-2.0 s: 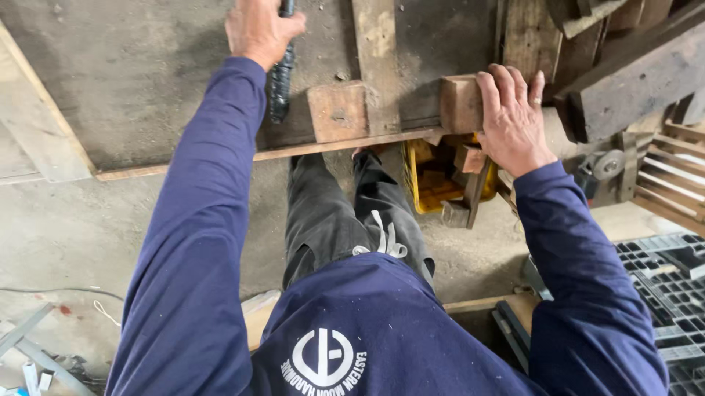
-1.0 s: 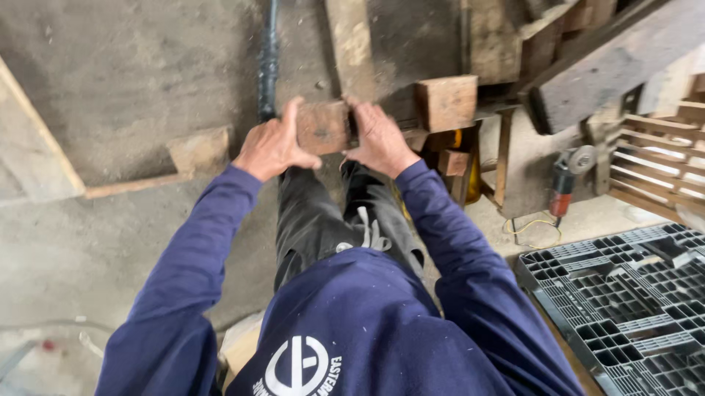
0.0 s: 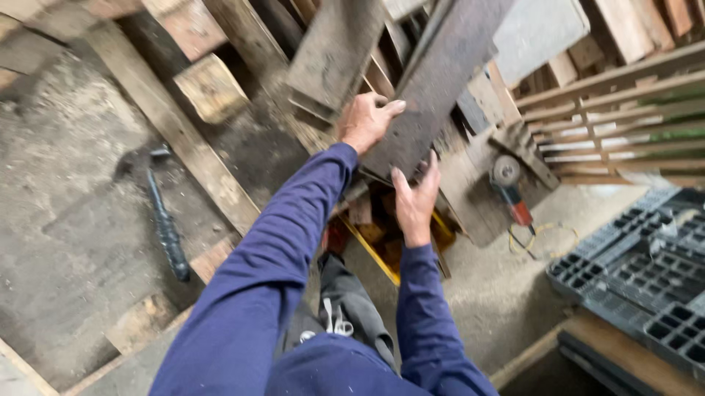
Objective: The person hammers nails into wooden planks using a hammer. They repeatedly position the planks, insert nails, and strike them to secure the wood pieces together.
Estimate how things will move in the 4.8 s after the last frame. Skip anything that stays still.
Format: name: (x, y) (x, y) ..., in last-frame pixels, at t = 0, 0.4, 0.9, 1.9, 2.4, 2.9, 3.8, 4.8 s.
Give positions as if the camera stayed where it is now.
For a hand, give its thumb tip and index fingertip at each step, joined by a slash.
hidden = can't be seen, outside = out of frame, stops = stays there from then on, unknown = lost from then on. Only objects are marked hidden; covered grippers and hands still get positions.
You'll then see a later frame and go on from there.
dark reddish-brown plank: (443, 72) (433, 75) (418, 90) (242, 298) (205, 276) (203, 277) (199, 283) (206, 283)
thick brown wooden block: hidden hidden hidden (283, 221) hidden hidden (310, 217) (311, 217)
left hand: (401, 107)/(392, 107) (396, 126)/(373, 119) (383, 160)/(353, 153) outside (68, 355)/(64, 359) (84, 346)/(62, 341) (298, 252)/(256, 202) (307, 247)/(261, 203)
right hand: (397, 173)/(429, 154) (407, 164)/(419, 149) (426, 146)/(415, 147) (360, 248)/(332, 215) (304, 217)/(324, 193) (305, 225)/(320, 201) (288, 244)/(321, 216) (288, 242)/(321, 215)

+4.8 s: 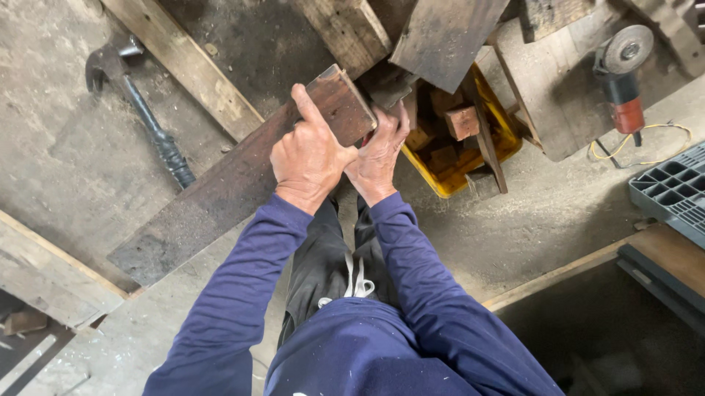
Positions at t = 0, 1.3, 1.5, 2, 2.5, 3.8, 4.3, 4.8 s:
claw hammer with black taped handle: (143, 112) (143, 112) (143, 112) (143, 112) (143, 112) (151, 106) (212, 204) (397, 239)
dark reddish-brown plank: (240, 181) (241, 188) (241, 193) (242, 192) (267, 191) stops
bunch of steel nails: hidden hidden hidden hidden hidden (113, 199) (159, 204) (241, 197)
left hand: (353, 150)/(289, 85) (349, 158)/(299, 99) (354, 160)/(294, 97) (356, 155)/(287, 98) (286, 167)/(279, 151) (103, 188)/(103, 190) (142, 192)/(152, 194) (233, 181)/(249, 189)
right hand: (331, 140)/(374, 105) (382, 97)/(375, 69) (390, 120)/(382, 88) (358, 149)/(362, 113) (387, 156)/(378, 124) (126, 88)/(139, 98) (196, 249)/(210, 231) (367, 273)/(377, 262)

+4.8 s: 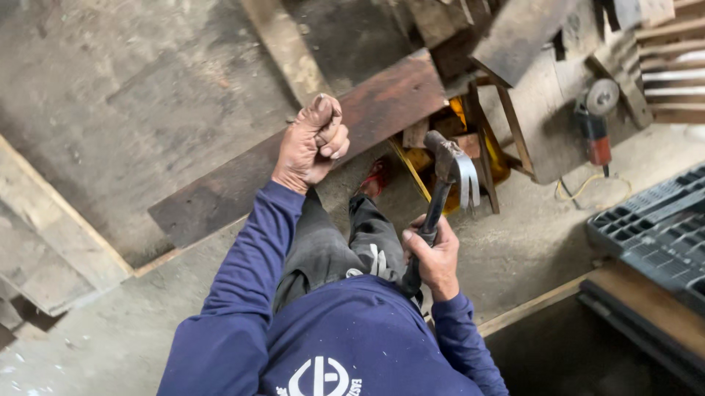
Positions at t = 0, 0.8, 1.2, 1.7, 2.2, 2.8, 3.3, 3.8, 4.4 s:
claw hammer with black taped handle: (436, 204) (456, 219) (451, 207) (484, 172) (478, 174) (468, 203) (470, 166) (536, 186) (591, 263)
bunch of steel nails: (322, 121) (398, 108) (390, 118) (459, 69) (459, 68) (458, 91) (450, 94) (443, 96) (420, 62)
steel nail: hidden hidden (402, 119) (468, 64) (468, 61) (473, 90) (468, 94) (463, 98) (463, 98)
left hand: (322, 101)/(332, 115) (409, 99)/(414, 95) (400, 114)/(389, 122) (463, 69)/(454, 75) (468, 71)/(461, 75) (466, 98)/(471, 89) (460, 99)/(465, 91) (450, 93)/(459, 82) (426, 62)/(426, 54)
right hand: (406, 235)/(416, 225) (437, 253)/(441, 250) (445, 248)/(450, 238) (463, 209)/(458, 205) (456, 209)/(452, 205) (435, 235)/(442, 232) (452, 204)/(449, 206) (482, 222)/(476, 212) (492, 213)/(490, 203)

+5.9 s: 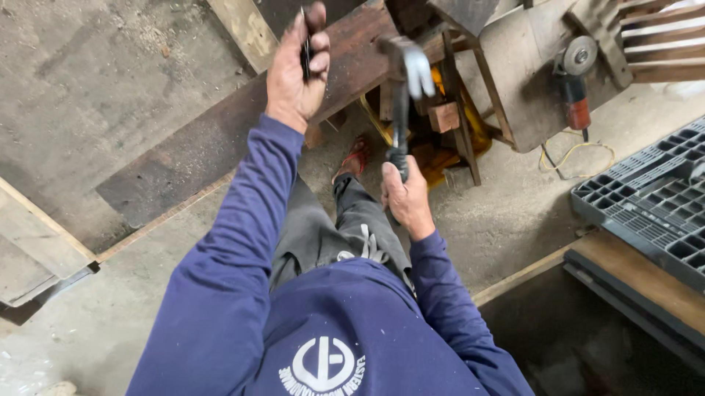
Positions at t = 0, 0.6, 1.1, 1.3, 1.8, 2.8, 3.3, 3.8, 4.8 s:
claw hammer with black taped handle: (401, 119) (403, 138) (406, 144) (406, 143) (423, 131) (667, 266) (441, 109) (386, 176) (146, 113)
dark reddish-brown plank: (245, 123) (245, 123) (245, 123) (245, 123) (245, 123) (245, 123) (245, 123) (245, 123) (281, 116)
bunch of steel nails: (305, 49) (334, 39) (349, 37) (344, 30) (327, 28) (291, 26) (294, 14) hidden hidden
left hand: (294, 20)/(307, 18) (355, 38)/(354, 38) (351, 28)/(353, 38) (356, 39)/(357, 33) (355, 41)/(355, 32) (296, 18)/outside (295, 12)/(300, 5) (220, 123)/(238, 131) (151, 208)/(169, 200)
right hand: (387, 165)/(390, 172) (383, 171)/(386, 177) (383, 175)/(386, 182) (387, 181)/(390, 188) (384, 181)/(387, 177) (458, 193)/(450, 159) (393, 161)/(399, 154) (384, 220)/(392, 218) (156, 154)/(148, 123)

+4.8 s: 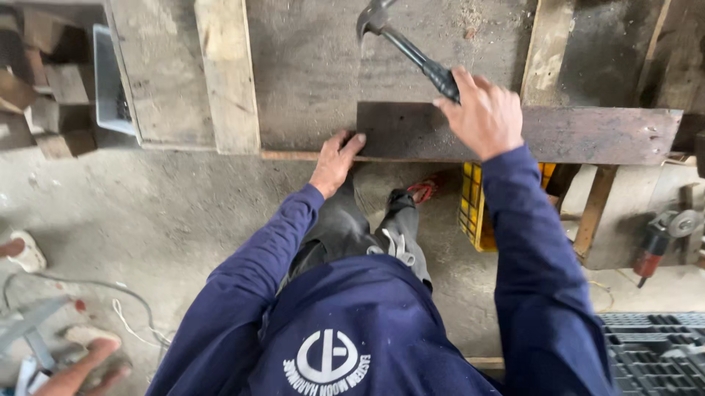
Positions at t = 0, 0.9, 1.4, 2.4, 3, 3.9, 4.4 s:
claw hammer with black taped handle: (410, 51) (412, 18) (412, 18) (412, 18) (412, 18) (418, 29) (615, 95)
dark reddish-brown plank: (518, 133) (493, 112) (496, 108) (544, 113) (531, 110) stops
reddish square wooden block: hidden (465, 147) (481, 141) (498, 143) hidden hidden hidden
left hand: (361, 136)/(355, 134) (366, 90)/(351, 79) (369, 97)/(353, 84) (499, 143)/(528, 69) (493, 52)/(484, 55) (490, 141)/(493, 134) (509, 110)/(502, 106)
right hand: (438, 101)/(459, 73) (454, 163)/(507, 158) (457, 137)/(523, 130) (469, 132)/(528, 128) (531, 169)/(545, 161) (453, 56)/(461, 26) (590, 125)/(600, 122)

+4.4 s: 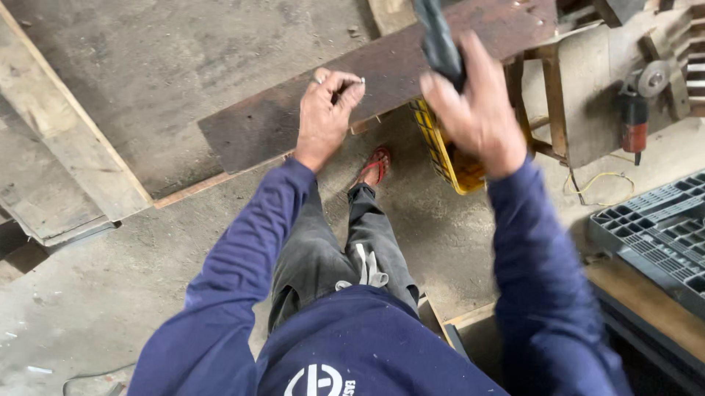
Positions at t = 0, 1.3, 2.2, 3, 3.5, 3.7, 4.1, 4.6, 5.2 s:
claw hammer with black taped handle: (436, 33) (428, 68) (430, 108) (413, 163) (414, 159) (441, 166) (533, 246) (599, 288) (420, 153)
steel nail: (359, 82) (367, 60) (374, 71) (383, 89) (385, 85) (382, 96) stops
left hand: (360, 88)/(355, 85) (377, 61)/(369, 60) (381, 75)/(375, 70) (389, 92)/(390, 85) (385, 92)/(390, 86) (376, 89)/(383, 74) (339, 63)/(344, 55) (346, 64)/(344, 42) (345, 57)/(346, 55)
right hand: (429, 78)/(442, 68) (437, 87)/(461, 104) (413, 159)/(417, 159) (407, 205)/(411, 207) (401, 199)/(403, 206) (408, 207)/(412, 206) (470, 248)/(461, 225) (477, 252)/(470, 212) (401, 185)/(409, 184)

